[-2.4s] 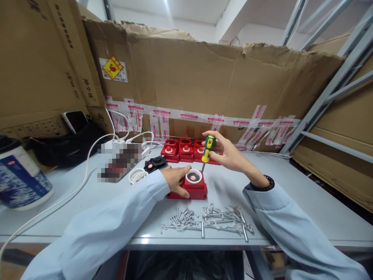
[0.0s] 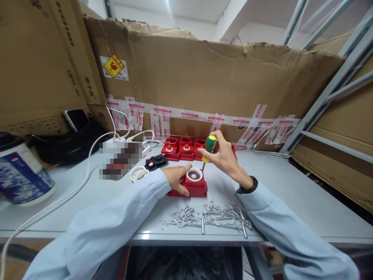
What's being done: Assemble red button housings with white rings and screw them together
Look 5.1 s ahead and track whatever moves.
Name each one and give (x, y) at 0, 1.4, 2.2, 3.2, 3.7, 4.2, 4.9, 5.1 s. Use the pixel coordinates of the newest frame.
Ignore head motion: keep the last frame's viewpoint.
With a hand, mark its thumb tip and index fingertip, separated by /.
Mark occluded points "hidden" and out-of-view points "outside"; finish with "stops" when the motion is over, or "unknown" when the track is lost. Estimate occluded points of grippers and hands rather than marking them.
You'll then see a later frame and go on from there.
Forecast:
green and yellow screwdriver: (209, 151) (220, 186) (230, 167) (226, 167) (224, 165) (211, 161) stops
small silver screw: hidden (200, 209) (204, 187) (204, 186) (204, 186) (204, 185) hidden hidden
right hand: (203, 149)/(208, 140) (214, 189)/(221, 174) (225, 166)/(235, 155) (221, 168)/(230, 157) (217, 164)/(227, 154) (207, 162)/(206, 146) (204, 163)/(205, 147) (204, 160)/(207, 141)

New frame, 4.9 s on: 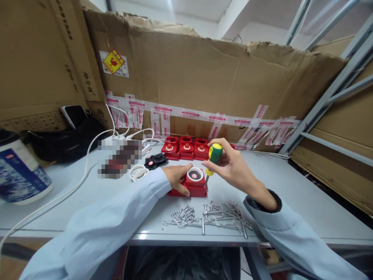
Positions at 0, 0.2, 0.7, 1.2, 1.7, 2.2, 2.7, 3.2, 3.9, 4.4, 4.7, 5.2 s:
right hand: (205, 163)/(207, 147) (205, 160)/(209, 141) (210, 168)/(208, 140) (209, 164)/(209, 139) (213, 164)/(208, 142) (213, 169)/(209, 148) (206, 164)/(210, 146) (206, 161)/(213, 145) (209, 165)/(214, 147) (211, 168)/(210, 147) (206, 163)/(211, 141) (206, 164)/(214, 147)

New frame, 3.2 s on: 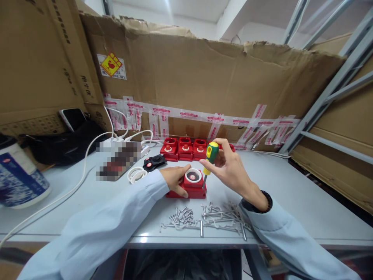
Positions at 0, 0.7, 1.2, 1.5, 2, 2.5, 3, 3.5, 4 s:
green and yellow screwdriver: (210, 159) (212, 161) (210, 161) (211, 160) (211, 161) (212, 163) (209, 151) (202, 145) (213, 132)
red button housing with white ring: (190, 186) (190, 186) (190, 186) (190, 186) (190, 185) (190, 186) (188, 179) (183, 179) (183, 180)
left hand: (188, 197)/(191, 175) (187, 197)/(192, 174) (187, 197)/(190, 175) (188, 197)/(191, 174) (187, 197)/(192, 175) (188, 197)/(191, 175) (192, 181)/(192, 161) (190, 173)/(194, 158) (190, 172)/(192, 161)
right hand: (204, 162)/(211, 146) (206, 166)/(212, 147) (209, 169)/(208, 147) (204, 164)/(209, 142) (204, 165)/(212, 148) (209, 168)/(210, 150) (205, 152)/(207, 138) (200, 145)/(199, 131) (210, 130)/(216, 122)

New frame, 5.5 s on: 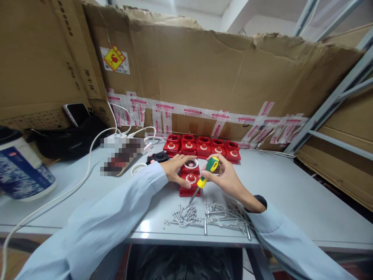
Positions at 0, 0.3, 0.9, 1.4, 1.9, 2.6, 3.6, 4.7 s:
green and yellow screwdriver: (206, 175) (212, 170) (225, 159) (223, 161) (222, 160) (208, 158) (210, 153) (212, 155)
small silver screw: (189, 206) (189, 199) (199, 182) (200, 183) (200, 183) (200, 184) hidden hidden
left hand: (189, 188)/(196, 158) (189, 188)/(197, 158) (189, 188)/(196, 158) (189, 188)/(196, 158) (189, 188)/(196, 158) (189, 188)/(197, 158) (213, 171)/(206, 154) (212, 165)/(204, 158)
right hand: (202, 174)/(209, 163) (211, 167)/(218, 156) (224, 154)/(232, 146) (221, 157)/(229, 147) (219, 158)/(226, 146) (209, 157)/(201, 138) (200, 151)/(211, 150) (205, 156)/(208, 145)

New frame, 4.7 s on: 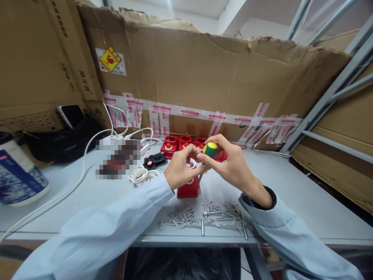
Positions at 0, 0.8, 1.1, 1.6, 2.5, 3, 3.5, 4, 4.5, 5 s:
left hand: (209, 165)/(200, 159) (208, 166)/(204, 157) (205, 165)/(206, 160) (203, 166)/(204, 157) (208, 167)/(204, 159) (210, 166)/(203, 161) (210, 168)/(206, 163) (207, 166)/(205, 153) (210, 166)/(202, 164) (181, 180)/(193, 155)
right hand: (201, 156)/(204, 145) (203, 157)/(207, 147) (205, 156)/(201, 141) (202, 156)/(195, 143) (198, 158)/(197, 147) (198, 155)/(208, 149) (196, 155)/(206, 151) (203, 156)/(200, 145) (200, 156)/(199, 148) (204, 156)/(201, 149)

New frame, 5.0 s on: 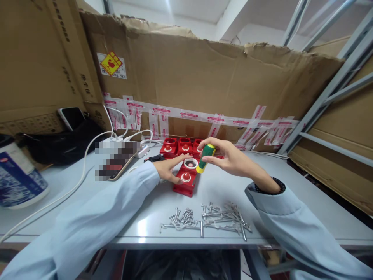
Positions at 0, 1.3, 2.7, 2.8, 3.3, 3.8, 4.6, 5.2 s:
green and yellow screwdriver: (205, 159) (190, 180) (204, 164) (204, 164) (206, 163) (197, 165) (190, 157) (191, 157)
red button housing with white ring: (186, 178) (194, 182) stops
small silver screw: hidden (176, 209) (184, 187) (183, 187) (184, 187) (184, 187) hidden hidden
left hand: (180, 182)/(192, 156) (187, 190)/(192, 160) (186, 195)/(193, 160) (186, 195)/(193, 161) (186, 195)/(193, 161) (187, 196)/(193, 161) (194, 169)/(187, 166) (195, 167)/(193, 164)
right hand: (202, 158)/(199, 151) (190, 173)/(190, 165) (206, 158)/(208, 150) (205, 159)/(207, 151) (207, 157)/(209, 150) (191, 157)/(196, 154) (183, 155)/(185, 150) (186, 156)/(185, 148)

